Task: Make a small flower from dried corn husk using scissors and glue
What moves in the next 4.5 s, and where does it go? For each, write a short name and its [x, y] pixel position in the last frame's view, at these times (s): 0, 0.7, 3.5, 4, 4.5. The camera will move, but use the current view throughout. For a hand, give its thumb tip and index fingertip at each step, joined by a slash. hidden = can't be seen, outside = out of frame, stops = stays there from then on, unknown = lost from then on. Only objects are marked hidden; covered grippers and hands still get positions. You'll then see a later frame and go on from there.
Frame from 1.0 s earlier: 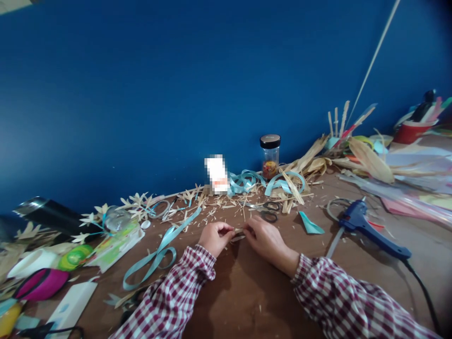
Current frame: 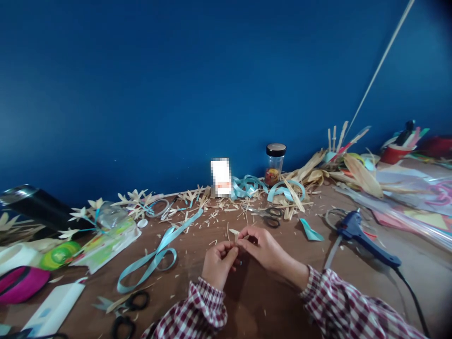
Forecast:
blue hot glue gun: [352, 227] [352, 227] [355, 226] [363, 223] [381, 220]
left hand: [239, 248]/[240, 247] [241, 254]/[242, 256] unknown
right hand: [240, 241]/[238, 242] [241, 248]/[240, 248] [363, 242]/[367, 235] [379, 240]/[375, 228] [393, 235]/[374, 243]

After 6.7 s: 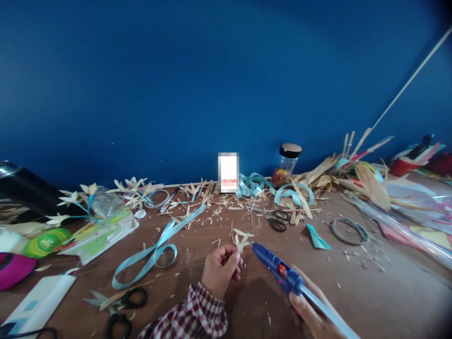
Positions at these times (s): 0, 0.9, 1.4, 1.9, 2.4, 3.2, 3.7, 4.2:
blue hot glue gun: [281, 271] [280, 267] [278, 268] [279, 268] [280, 266] [279, 267] [286, 264] [339, 241]
right hand: [291, 291]/[285, 268] [289, 284]/[276, 288] [288, 284]/[276, 290] [288, 284]/[279, 292] [288, 282]/[278, 291] [288, 283]/[276, 289] [294, 282]/[280, 287] [353, 259]/[346, 247]

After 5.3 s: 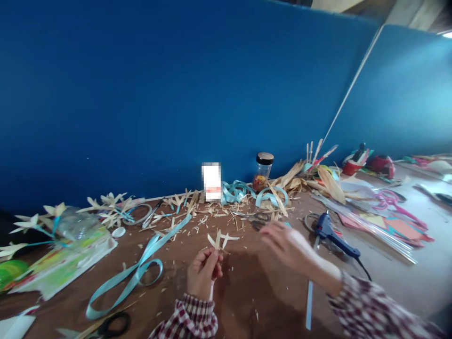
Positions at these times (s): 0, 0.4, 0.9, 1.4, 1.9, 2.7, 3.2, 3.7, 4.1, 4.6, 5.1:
right hand: [268, 235]/[264, 236] [229, 240]/[227, 241] [227, 239]/[228, 239] [230, 246]/[226, 250] [227, 252]/[223, 248] [224, 252]/[225, 254] [225, 254]/[225, 254] [228, 255]/[227, 253] [229, 249]/[229, 250] [228, 245]/[231, 248] [229, 243]/[231, 247]

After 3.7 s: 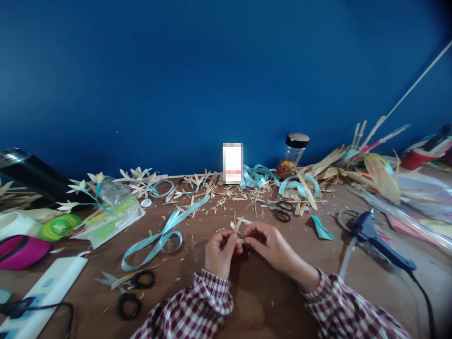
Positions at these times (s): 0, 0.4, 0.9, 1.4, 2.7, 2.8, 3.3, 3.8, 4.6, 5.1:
corn husk petal: [241, 241] [243, 235] [243, 228] [242, 227] [250, 226] [251, 224] [243, 226] stops
right hand: [246, 239]/[245, 237] [248, 234]/[248, 234] [248, 230]/[250, 233] [248, 228]/[250, 232] [251, 229]/[251, 228] [251, 227]/[251, 228] [247, 228]/[248, 231] stops

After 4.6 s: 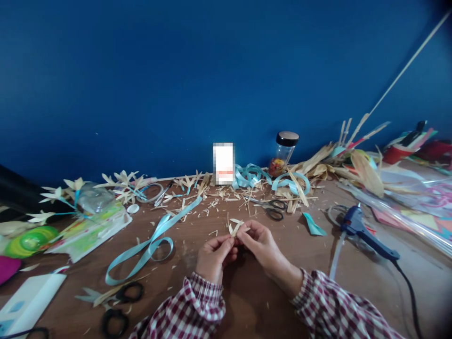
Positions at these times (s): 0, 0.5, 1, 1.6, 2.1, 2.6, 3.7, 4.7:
corn husk petal: [237, 229] [237, 229] [243, 231] [243, 232] [243, 233] [244, 232] [241, 238] [244, 234]
right hand: [238, 232]/[242, 234] [238, 232]/[243, 234] [237, 232]/[242, 235] [236, 233]/[239, 235] [236, 234]/[239, 237] [238, 234]/[241, 236] [239, 243]/[238, 243] [238, 236]/[243, 238]

